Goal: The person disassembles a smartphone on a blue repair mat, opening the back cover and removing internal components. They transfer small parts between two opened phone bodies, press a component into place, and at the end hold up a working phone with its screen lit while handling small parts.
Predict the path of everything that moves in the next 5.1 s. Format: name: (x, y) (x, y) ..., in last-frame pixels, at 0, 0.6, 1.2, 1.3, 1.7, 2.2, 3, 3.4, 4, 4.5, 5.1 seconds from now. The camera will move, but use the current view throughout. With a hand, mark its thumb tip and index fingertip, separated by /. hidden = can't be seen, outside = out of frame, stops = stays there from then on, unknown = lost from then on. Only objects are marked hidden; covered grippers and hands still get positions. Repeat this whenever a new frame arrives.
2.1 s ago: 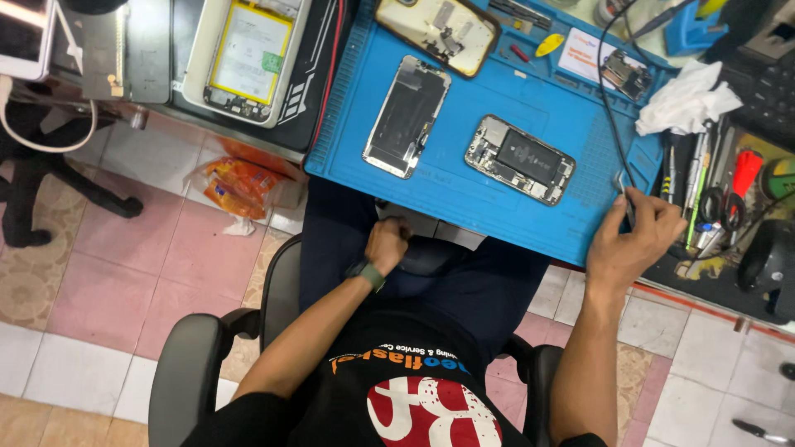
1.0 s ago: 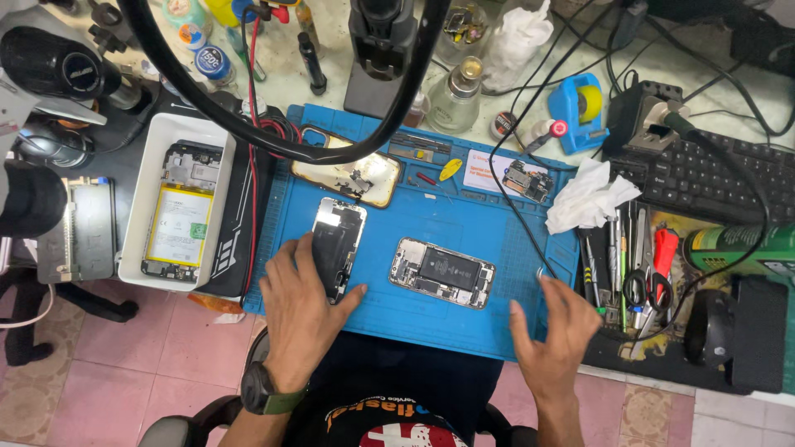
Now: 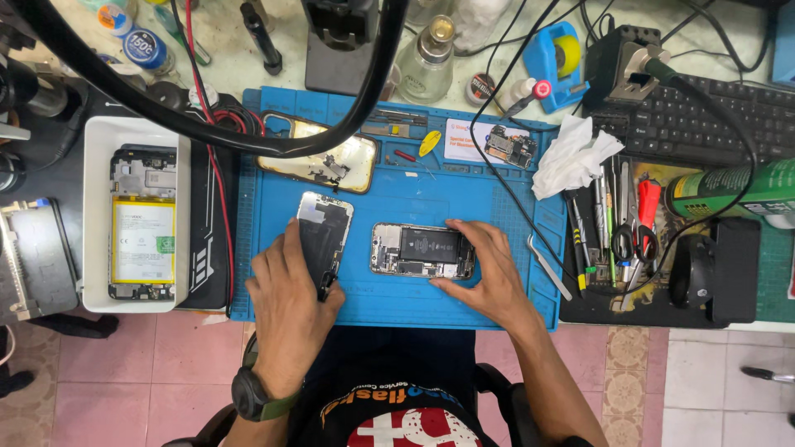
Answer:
detached phone display panel: (320, 242) (320, 257) (307, 269) (314, 271) (312, 263) (304, 275) stops
opened phone body with black battery: (422, 251) (425, 252) (426, 254) (428, 256) (464, 256) (445, 281) (467, 233) (470, 239) (477, 241) stops
small black flex cable: (327, 173) (327, 173) (327, 173) (327, 173) (327, 173) (327, 173) (326, 182) (344, 234) (383, 289) (378, 299) (410, 308)
left hand: (335, 290)/(290, 223) (334, 301)/(284, 237) (326, 316)/(269, 247) (328, 319)/(276, 249) (322, 314)/(279, 240) (393, 308)/(380, 274) (313, 188)/(306, 180) (325, 242)/(320, 233) (368, 290)/(365, 280) (360, 297)/(360, 287) (391, 312)/(391, 300)
right hand: (434, 283)/(455, 220) (441, 278)/(448, 261) (432, 300)/(442, 240) (434, 298)/(446, 243) (446, 296)/(489, 248) (441, 286)/(471, 238) (464, 281)/(480, 210) (425, 268)/(429, 231) (336, 197)/(344, 182) (407, 295)/(413, 281) (429, 319)/(425, 314)

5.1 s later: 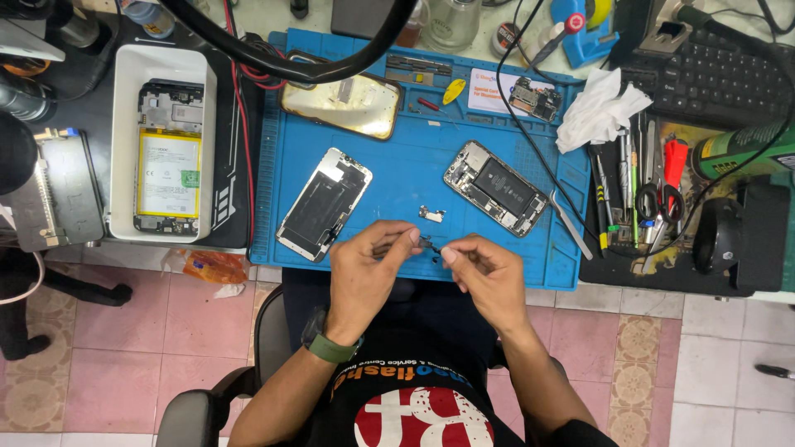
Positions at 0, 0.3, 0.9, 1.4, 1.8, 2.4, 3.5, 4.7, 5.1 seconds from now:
small black flex cable: (429, 247) (443, 248) (439, 246) (448, 244) (438, 227) (423, 184) (429, 210) (418, 233) (419, 225)
small silver speaker module: (431, 214) (431, 214) (431, 214) (431, 214) (431, 214) (430, 197) (438, 217) (428, 218) (434, 230)
left hand: (414, 234)/(413, 225) (427, 247)/(423, 219) (443, 240)/(448, 229) (433, 252)/(434, 222) (424, 232)/(423, 222) (412, 189)/(410, 181) (420, 218)/(421, 204) (404, 254)/(395, 239) (413, 244)/(413, 216)
right hand: (449, 253)/(445, 249) (461, 250)/(456, 247) (475, 247)/(473, 234) (468, 244)/(464, 245) (454, 226)/(454, 227) (441, 215)/(450, 198) (445, 231)/(450, 212) (432, 234)/(444, 220) (439, 244)/(453, 228)

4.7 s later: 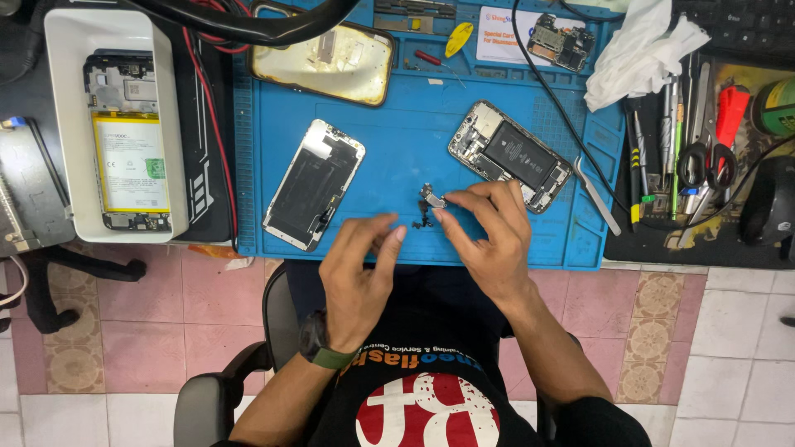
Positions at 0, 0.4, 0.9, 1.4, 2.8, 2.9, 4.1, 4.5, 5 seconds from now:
small silver speaker module: (432, 197) (439, 211) (451, 222) (448, 222) (451, 205) (448, 212) (443, 219) stops
left hand: (407, 237)/(396, 221) (416, 227)/(415, 195) (436, 237)/(415, 221) (410, 249)/(419, 224) (424, 222)/(424, 205) (425, 222)/(424, 207) (425, 225)/(421, 216) (411, 220)/(421, 205) (415, 215)/(413, 204)
right hand: (437, 213)/(451, 198) (446, 224)/(461, 208) (457, 236)/(468, 221) (461, 235)/(465, 217) (463, 218)/(461, 198) (463, 223)/(460, 203) (456, 230)/(457, 213) stops

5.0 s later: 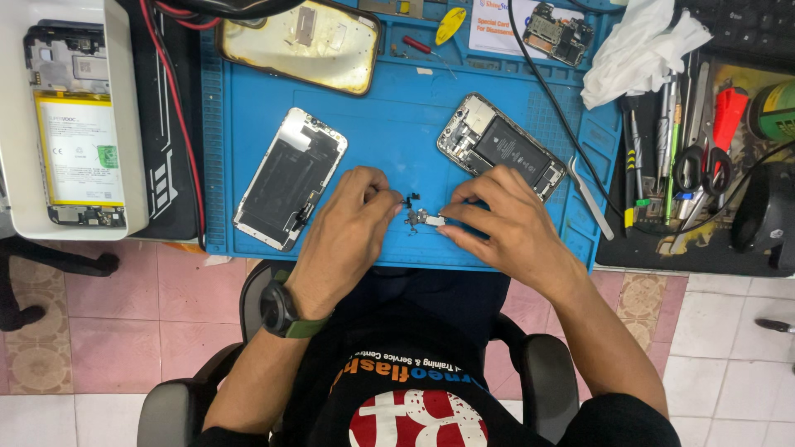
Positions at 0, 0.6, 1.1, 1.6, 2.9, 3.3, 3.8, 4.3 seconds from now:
left hand: (399, 212)/(397, 200) (396, 221)/(386, 219) (422, 240)/(411, 235) (391, 230)/(411, 210) (412, 232)/(410, 197) (409, 228)/(409, 199) (417, 228)/(412, 188) (414, 229)/(413, 188)

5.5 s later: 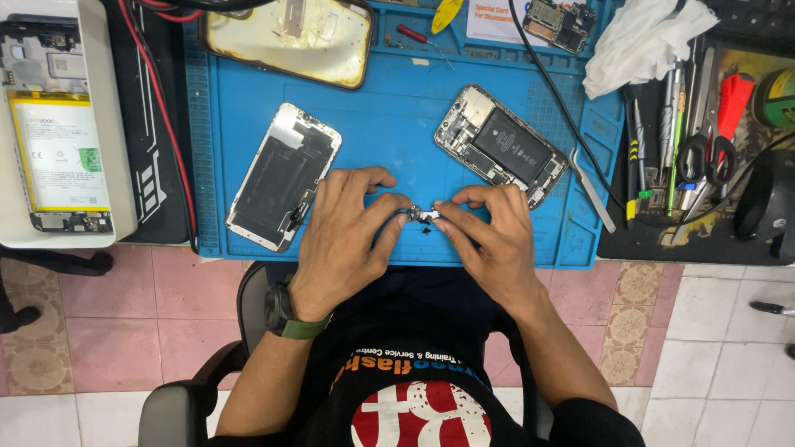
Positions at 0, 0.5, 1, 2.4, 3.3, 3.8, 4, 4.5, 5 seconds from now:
small black flex cable: (417, 219) (418, 221) (420, 219) (416, 217) (417, 215) (407, 211) (411, 211) (406, 203) (410, 194)
small silver speaker module: (430, 215) (429, 217) (430, 216) (430, 214) (432, 211) (439, 205) (445, 205) (440, 213) (433, 225)
left hand: (404, 221)/(404, 206) (413, 229)/(410, 204) (415, 221)/(411, 203) (399, 218)/(393, 208) (409, 201)/(407, 194) (409, 191)/(419, 185) (412, 187)/(430, 174) (410, 227)/(401, 215) (388, 215)/(393, 203)
right hand: (436, 225)/(438, 203) (435, 226)/(437, 205) (433, 226)/(437, 207) (437, 225)/(441, 208) (438, 221)/(446, 204) (446, 216)/(457, 201) (449, 217)/(462, 202) (446, 224)/(453, 208) (446, 234)/(449, 213)

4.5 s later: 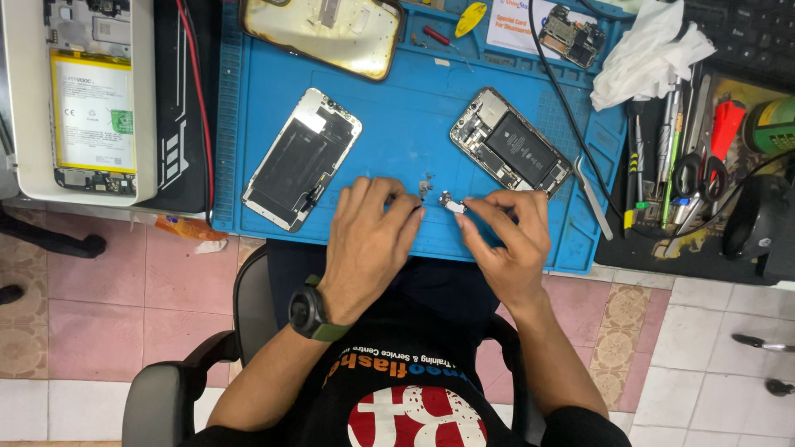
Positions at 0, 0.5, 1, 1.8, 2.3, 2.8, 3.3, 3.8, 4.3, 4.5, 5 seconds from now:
small black flex cable: (422, 190) (427, 180) (426, 186) (418, 179) (414, 179) (416, 180) (420, 178) (419, 173) stops
small silver speaker module: (452, 204) (446, 213) (434, 195) (429, 183) (424, 180) (427, 180) (430, 176) stops
left hand: (424, 214)/(416, 200) (405, 199)/(410, 188) (413, 192)/(416, 185) (414, 194)/(417, 167) (400, 173)/(407, 163) (392, 177)/(410, 166) (393, 181)/(414, 167) (417, 189)/(418, 165) (415, 190)/(420, 167) (413, 185)/(419, 165) (403, 174)/(420, 162)
right hand: (457, 215)/(466, 199) (458, 223)/(463, 202) (447, 206)/(444, 185) (443, 190)/(435, 167) (438, 189)/(430, 168) (442, 187)/(432, 166) (443, 184)/(435, 161) (444, 191)/(445, 165) (443, 189)/(445, 164) stops

